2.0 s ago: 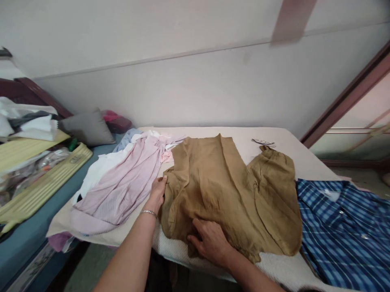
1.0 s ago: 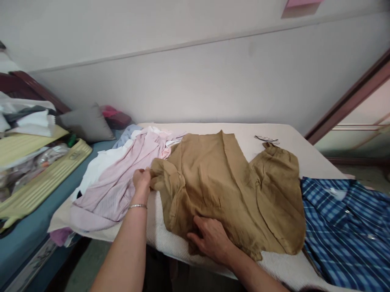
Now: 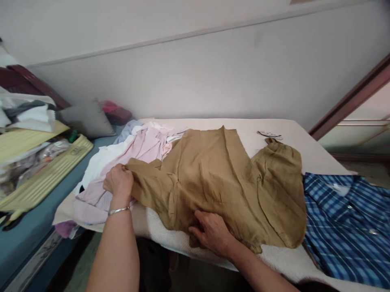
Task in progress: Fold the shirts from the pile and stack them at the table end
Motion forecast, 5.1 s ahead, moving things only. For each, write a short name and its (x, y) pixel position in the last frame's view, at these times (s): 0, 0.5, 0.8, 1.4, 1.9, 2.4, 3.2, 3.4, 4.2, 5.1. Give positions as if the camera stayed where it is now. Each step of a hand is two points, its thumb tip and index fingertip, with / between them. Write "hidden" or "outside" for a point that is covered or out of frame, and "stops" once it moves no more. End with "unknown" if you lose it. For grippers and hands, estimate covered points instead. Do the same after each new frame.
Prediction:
olive-brown long-sleeved shirt: (216, 186) (216, 185) (216, 185) (216, 185) (213, 184) (211, 186) (216, 188) (214, 187) (207, 184) (207, 186)
left hand: (123, 169)/(125, 168) (114, 175)/(112, 174) (118, 177)/(111, 173) (168, 186)/(166, 188) (171, 178)/(169, 178) unknown
right hand: (192, 229)/(198, 224) (192, 228)/(198, 224) (187, 243)/(197, 225) (188, 251)/(195, 225) (187, 250)/(195, 224) (181, 243)/(194, 225) (180, 243)/(194, 226) (180, 243)/(194, 225) (182, 239)/(194, 226) (225, 170)/(228, 173)

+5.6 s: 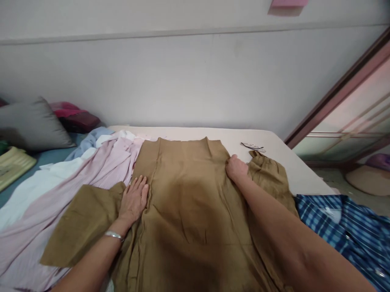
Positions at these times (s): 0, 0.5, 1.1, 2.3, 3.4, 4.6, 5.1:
olive-brown long-sleeved shirt: (190, 215) (190, 216) (188, 218) (187, 215) (188, 212) (192, 194) (207, 193)
left hand: (146, 187)/(146, 178) (148, 188)/(146, 178) (149, 188)/(145, 178) (150, 188)/(146, 177) (151, 187)/(146, 176) (237, 155)/(231, 156) unknown
right hand: (230, 161)/(232, 160) (229, 155)/(237, 158) (204, 202)/(207, 184) (230, 204)/(234, 191) (282, 210)/(294, 210) (267, 211)/(265, 206) (270, 214)/(276, 195)

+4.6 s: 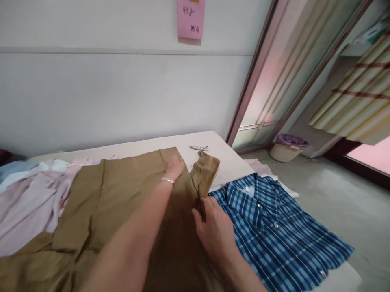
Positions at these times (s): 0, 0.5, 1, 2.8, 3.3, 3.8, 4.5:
olive-brown long-sleeved shirt: (134, 217) (132, 216) (122, 234) (126, 238) (130, 238) stops
right hand: (199, 209)/(199, 205) (194, 214)/(197, 194) (141, 281)/(138, 261) (174, 258)/(176, 258) (185, 254)/(183, 249) (182, 249)/(182, 250) (188, 265)/(188, 268)

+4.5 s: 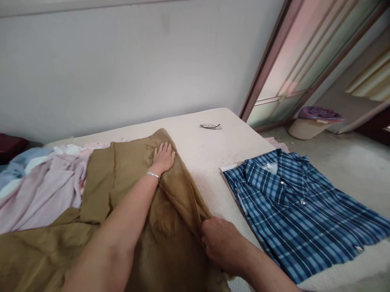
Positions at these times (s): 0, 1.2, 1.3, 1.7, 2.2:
right hand: (208, 237)/(207, 239) (208, 233)/(217, 234) (210, 233)/(216, 232) (213, 226)/(215, 223) (175, 225)/(184, 194)

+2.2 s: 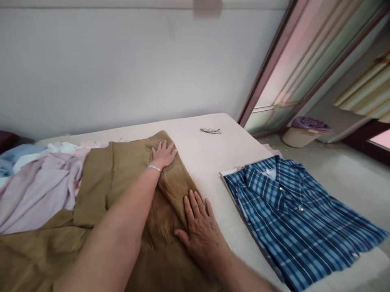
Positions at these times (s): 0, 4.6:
olive-brown long-sleeved shirt: (147, 215) (118, 251)
left hand: (176, 150)/(173, 144) outside
right hand: (175, 230)/(184, 198) outside/(102, 263)

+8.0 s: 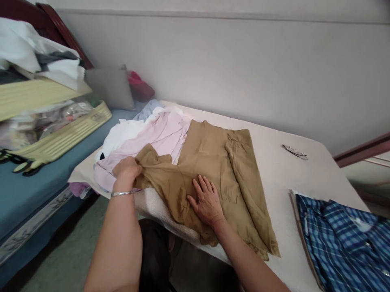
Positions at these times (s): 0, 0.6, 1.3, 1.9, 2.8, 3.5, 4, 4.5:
olive-brown long-sleeved shirt: (216, 182) (216, 186) (212, 183) (210, 179) (214, 181) (215, 176) (220, 186) (222, 187)
left hand: (138, 168)/(134, 165) (159, 164)/(160, 165) (184, 189)/(183, 178) (192, 190)/(192, 181) (197, 195)/(195, 190) (197, 201)/(198, 197) unknown
right hand: (189, 196)/(194, 180) (170, 207)/(170, 188) (196, 179)/(192, 176) (184, 139)/(189, 139) (199, 134)/(197, 135) (160, 151)/(163, 143) (237, 172)/(236, 169) (233, 188)/(249, 176)

